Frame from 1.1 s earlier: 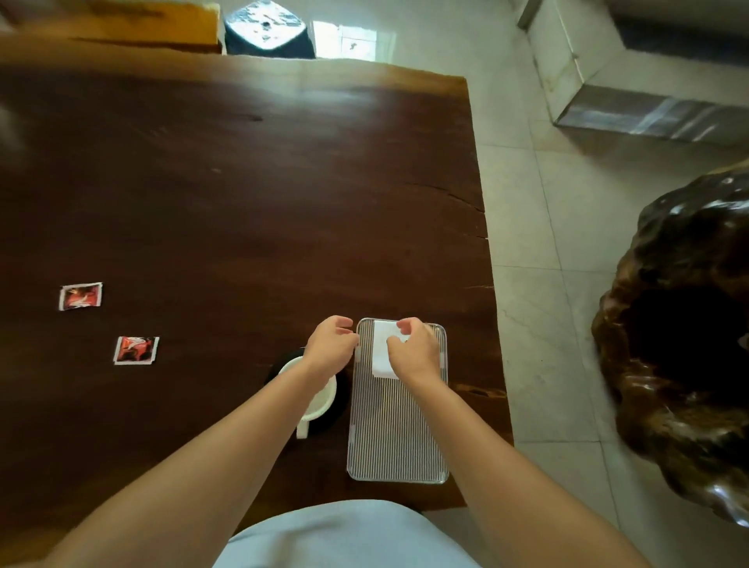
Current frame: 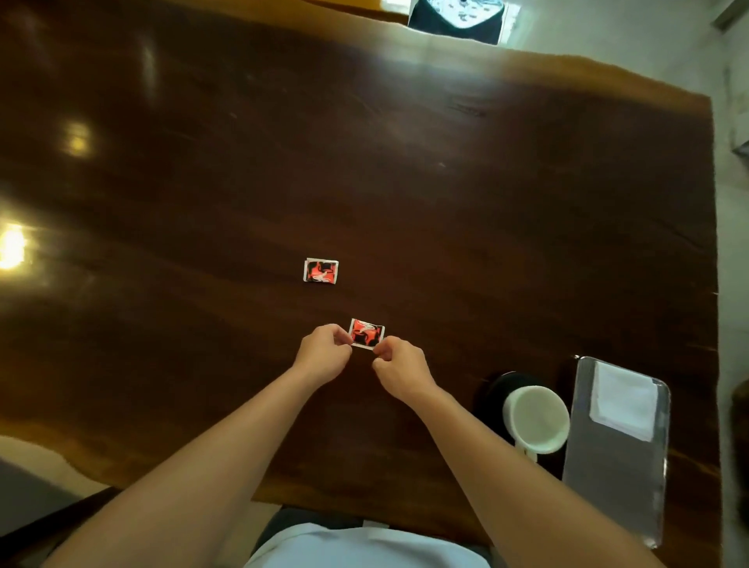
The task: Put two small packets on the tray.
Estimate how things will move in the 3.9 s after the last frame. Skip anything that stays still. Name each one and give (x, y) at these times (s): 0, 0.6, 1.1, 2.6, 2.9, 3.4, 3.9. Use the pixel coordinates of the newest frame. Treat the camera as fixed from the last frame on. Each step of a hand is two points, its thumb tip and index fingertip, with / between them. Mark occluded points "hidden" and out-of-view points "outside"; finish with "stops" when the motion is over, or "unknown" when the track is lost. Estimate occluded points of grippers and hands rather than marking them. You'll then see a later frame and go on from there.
small red and black packet: (366, 334) (359, 325) (368, 330) (674, 484) (706, 496) (672, 507) (658, 499)
small red and black packet: (321, 271) (325, 270) (338, 312) (621, 457) (614, 456) (590, 472) (586, 467)
left hand: (345, 346)/(351, 339) (326, 281)/(326, 256) (343, 316)/(337, 310) (644, 478)/(642, 461) (629, 471)/(630, 462) (598, 500)/(591, 485) (587, 485)/(589, 488)
right hand: (378, 359)/(375, 345) (365, 343)/(367, 313) (372, 334)/(374, 337) (651, 472)/(635, 451) (684, 483)/(670, 463) (652, 512)/(648, 485) (642, 507)/(647, 490)

